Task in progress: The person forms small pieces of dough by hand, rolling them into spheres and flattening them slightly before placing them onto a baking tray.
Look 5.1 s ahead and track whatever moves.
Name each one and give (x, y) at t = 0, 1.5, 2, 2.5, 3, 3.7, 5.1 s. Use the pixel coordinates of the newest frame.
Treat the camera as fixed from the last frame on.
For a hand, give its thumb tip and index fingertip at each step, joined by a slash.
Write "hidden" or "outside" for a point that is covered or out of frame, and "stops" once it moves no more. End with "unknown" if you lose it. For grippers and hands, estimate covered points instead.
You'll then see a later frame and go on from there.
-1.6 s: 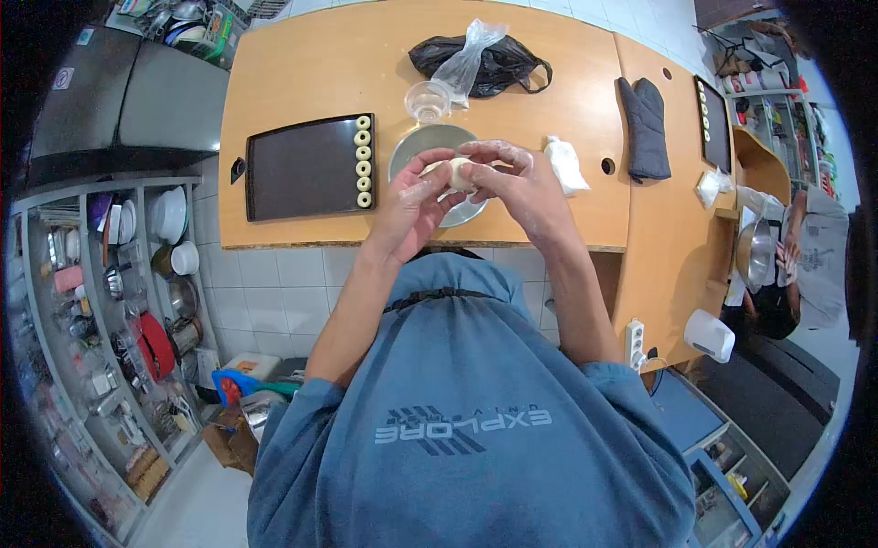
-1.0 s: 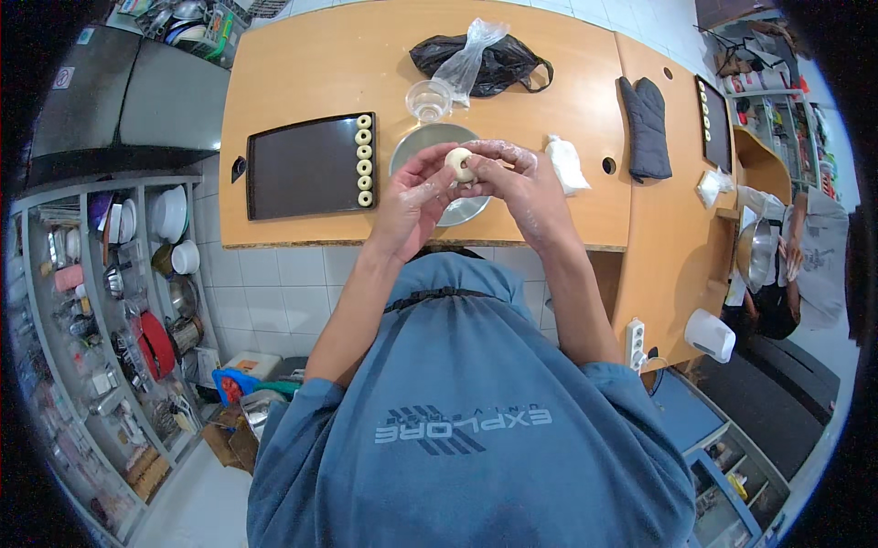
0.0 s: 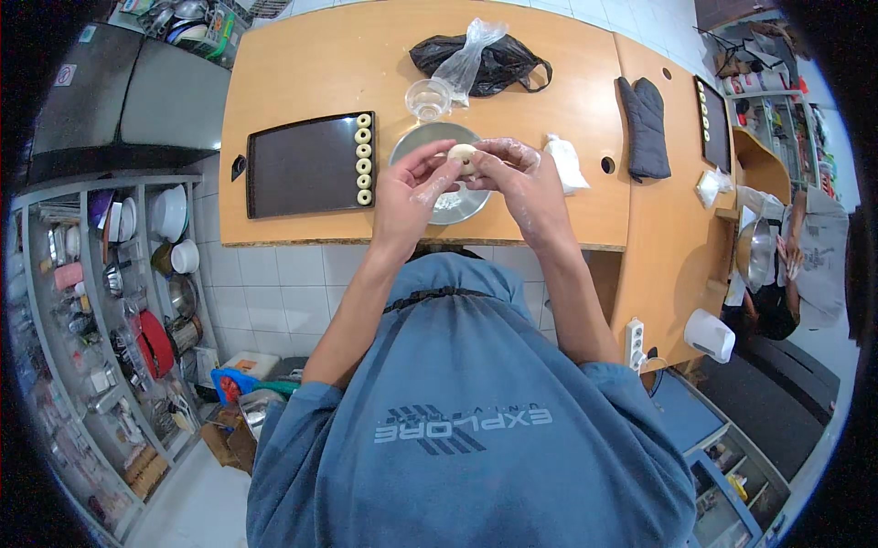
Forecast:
left hand: (451, 157)/(457, 145) (455, 164)/(461, 150) (441, 159)/(457, 151) (443, 155)/(456, 146) (433, 155)/(452, 148) (441, 153)/(452, 147) (442, 156)/(450, 140)

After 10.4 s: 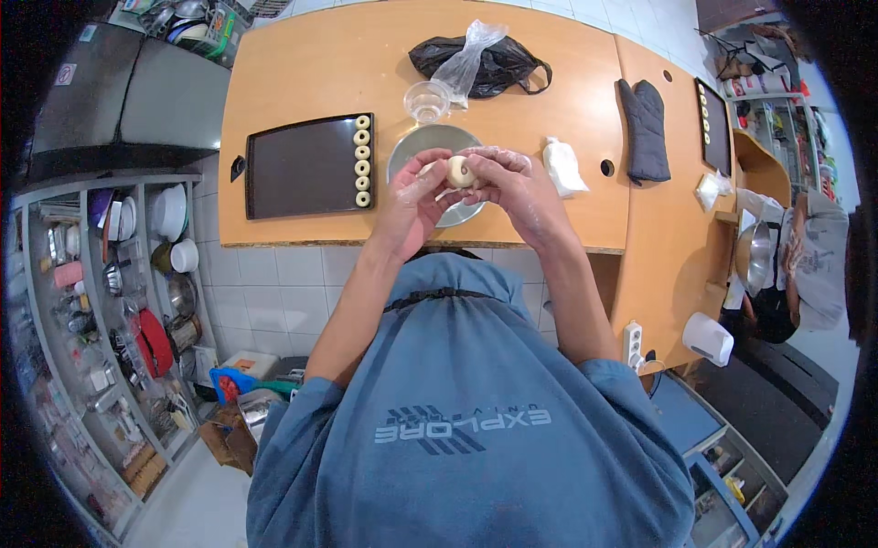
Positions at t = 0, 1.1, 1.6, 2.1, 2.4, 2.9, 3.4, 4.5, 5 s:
left hand: (434, 162)/(447, 156) (441, 159)/(454, 155) (448, 162)/(459, 150) (445, 159)/(457, 150) (452, 162)/(459, 148) (440, 160)/(452, 150) (446, 169)/(453, 154) (439, 162)/(450, 156) (440, 163)/(448, 160)
right hand: (472, 162)/(461, 162) (482, 152)/(470, 157) (474, 163)/(472, 159) (475, 161)/(469, 153) (477, 158)/(473, 149) (469, 167)/(463, 160) stops

